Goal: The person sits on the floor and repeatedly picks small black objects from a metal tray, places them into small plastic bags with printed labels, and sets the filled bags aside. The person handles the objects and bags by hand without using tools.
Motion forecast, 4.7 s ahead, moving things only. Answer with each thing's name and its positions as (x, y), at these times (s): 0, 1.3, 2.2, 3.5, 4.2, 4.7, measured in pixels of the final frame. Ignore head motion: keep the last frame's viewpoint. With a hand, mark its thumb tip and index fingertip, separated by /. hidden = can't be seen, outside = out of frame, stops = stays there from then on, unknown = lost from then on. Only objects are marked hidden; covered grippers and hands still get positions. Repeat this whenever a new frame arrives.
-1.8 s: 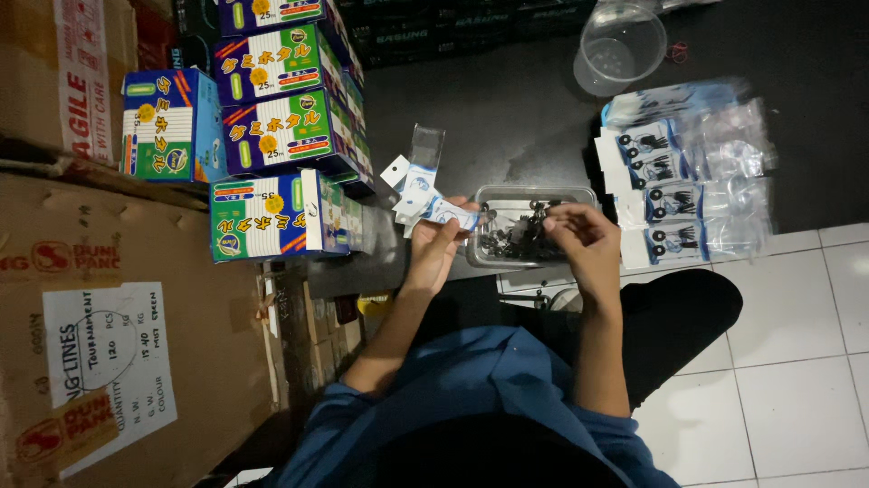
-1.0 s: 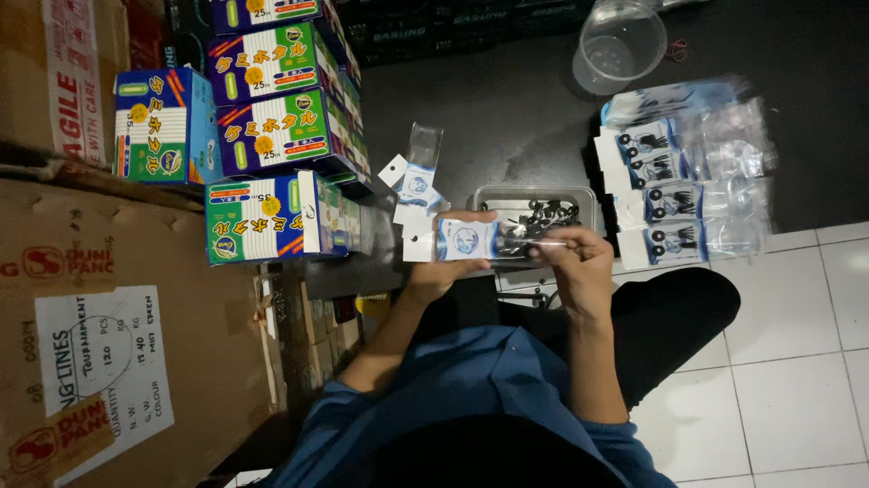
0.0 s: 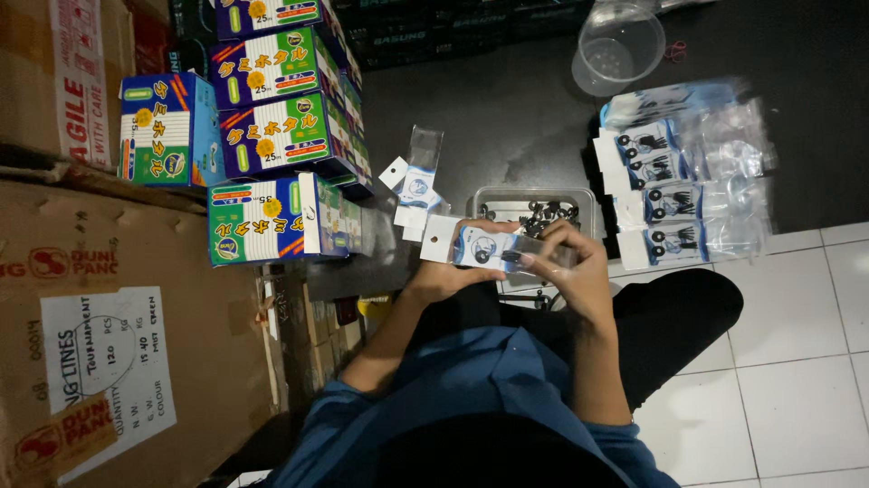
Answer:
clear plastic bag with blue-white label: (489, 249) (465, 244) (456, 236) (491, 241) (502, 243) (510, 249)
left hand: (512, 280)/(507, 225) (474, 274)/(464, 220) (474, 263)/(452, 213) (502, 267)/(495, 219) (503, 237)/(501, 228) (507, 242)/(514, 244)
right hand: (521, 262)/(538, 259) (501, 229)/(502, 224) (525, 226)/(527, 218) (516, 244)/(547, 233) (506, 244)/(522, 222) (511, 251)/(517, 231)

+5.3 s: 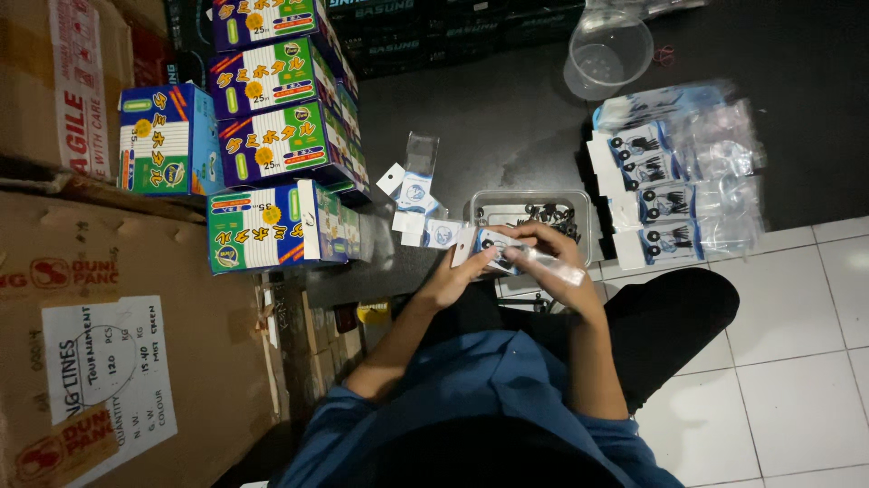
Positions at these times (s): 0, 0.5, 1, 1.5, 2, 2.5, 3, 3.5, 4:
clear plastic bag with blue-white label: (505, 252) (505, 250) (505, 250) (506, 251) (513, 236) (607, 231) (675, 200) stops
left hand: (503, 248)/(509, 242) (493, 245)/(491, 241) (489, 249)/(488, 236) (493, 245)/(482, 243) (502, 234)/(492, 228) (610, 215)/(618, 214) (661, 244)/(671, 206) (662, 252)/(671, 209) (618, 248)/(633, 220)
right hand: (501, 257)/(506, 237) (519, 249)/(517, 235) (513, 260)/(518, 243) (516, 261)/(514, 244) (587, 234)/(546, 225) (633, 249)/(648, 213) (705, 196)/(740, 173) (741, 182)/(829, 163) (665, 223)/(678, 217)

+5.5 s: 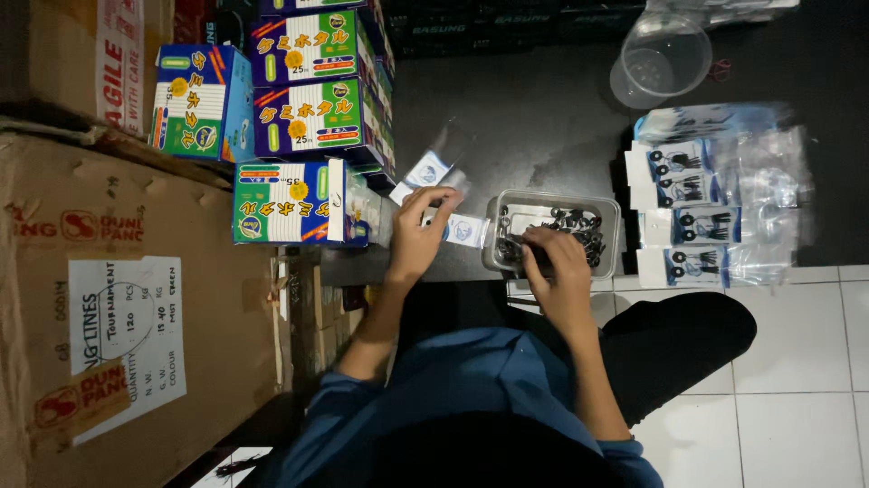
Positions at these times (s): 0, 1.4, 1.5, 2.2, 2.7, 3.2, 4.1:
clear plastic bag with blue-white label: (464, 230) (461, 226) (457, 221) (523, 231) (515, 236) stops
left hand: (456, 199)/(458, 193) (439, 204)/(439, 200) (438, 205)/(437, 200) (514, 245)/(505, 236) (503, 246)/(493, 241) (500, 240)/(501, 224) (504, 245)/(505, 227)
right hand: (524, 247)/(524, 238) (482, 222)/(489, 221) (483, 213)/(491, 214) (569, 211)/(571, 210) (571, 226)/(572, 225) (574, 241)/(574, 239) (579, 258)/(584, 233)

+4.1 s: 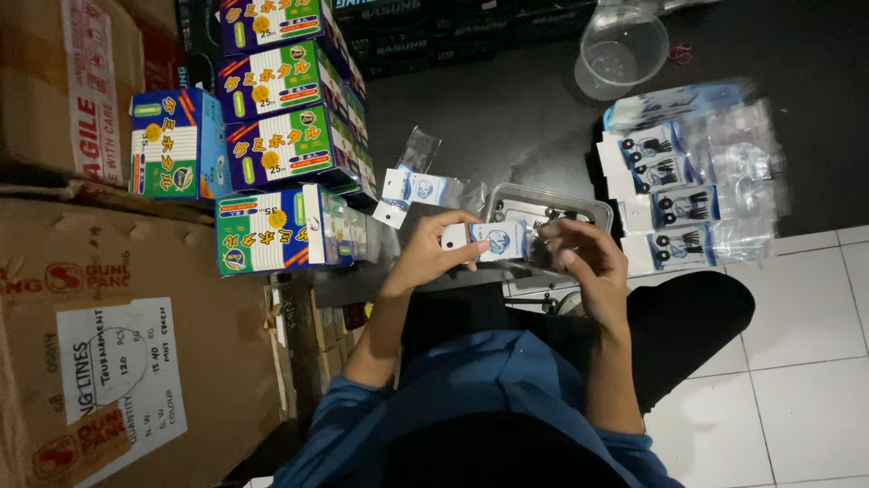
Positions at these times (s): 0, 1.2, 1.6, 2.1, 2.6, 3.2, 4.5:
clear plastic bag with blue-white label: (504, 241) (506, 242) (509, 251) (501, 247) (515, 245) (536, 242) (484, 230)
left hand: (486, 248)/(485, 230) (490, 251)/(495, 236) (485, 247)/(493, 240) (478, 241)/(483, 237) (492, 243)/(497, 226) (498, 296)/(512, 215) (494, 246)/(491, 214)
right hand: (562, 253)/(564, 227) (546, 235)/(546, 235) (548, 248)/(552, 243) (554, 248)/(552, 250) (549, 279)/(543, 248) (552, 244)/(556, 242) (524, 277)/(522, 256)

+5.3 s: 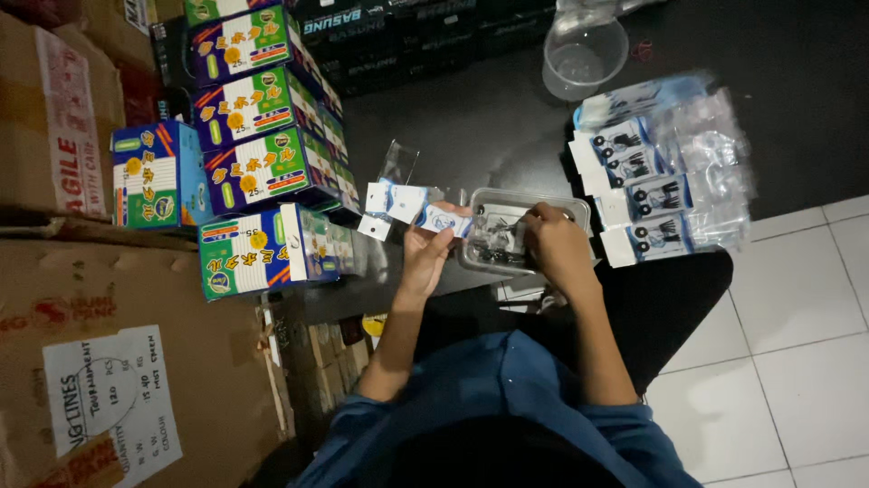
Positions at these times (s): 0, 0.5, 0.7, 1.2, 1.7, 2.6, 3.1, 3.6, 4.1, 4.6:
clear plastic bag with blue-white label: (447, 220) (449, 218) (450, 223) (457, 229) (466, 244) (477, 251) (487, 249) stops
left hand: (452, 229)/(451, 206) (453, 229)/(449, 203) (456, 236)/(448, 206) (465, 246)/(455, 212) (481, 266)/(468, 227) (489, 275)/(482, 232) (501, 271)/(497, 232) (507, 262)/(505, 232) (504, 250)/(504, 225) (494, 243)/(498, 225)
right hand: (530, 234)/(524, 226) (530, 241)/(533, 226) (539, 238)/(544, 222) (555, 228)/(574, 211) (535, 251)/(548, 246) (535, 260)/(559, 230) (519, 258)/(553, 231) (517, 263)/(548, 232) stops

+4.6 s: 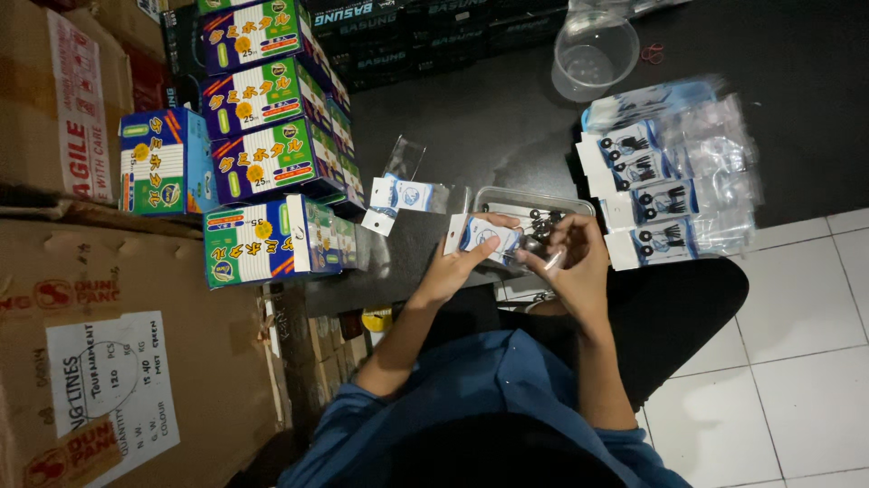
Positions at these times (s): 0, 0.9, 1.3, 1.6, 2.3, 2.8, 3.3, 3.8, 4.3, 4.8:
clear plastic bag with blue-white label: (496, 241) (508, 250) (511, 250) (506, 249) (463, 233) (473, 230) (468, 228) (485, 238) (492, 239) (497, 240)
left hand: (502, 236)/(507, 218) (492, 230)/(507, 227) (496, 242)/(512, 242) (500, 237)/(507, 241) (468, 232)/(460, 209) (477, 238)/(472, 209) (469, 237)/(463, 215) (485, 250)/(482, 233) (495, 249)/(490, 232) (499, 245)/(494, 232)
right hand: (518, 254)/(559, 227) (517, 260)/(520, 230) (514, 255)/(520, 243) (513, 259)/(516, 245) (515, 238)/(519, 230) (519, 227)/(522, 223) (534, 236)/(535, 228) (532, 254)/(540, 240) (540, 244)/(553, 234) (529, 242)/(545, 237)

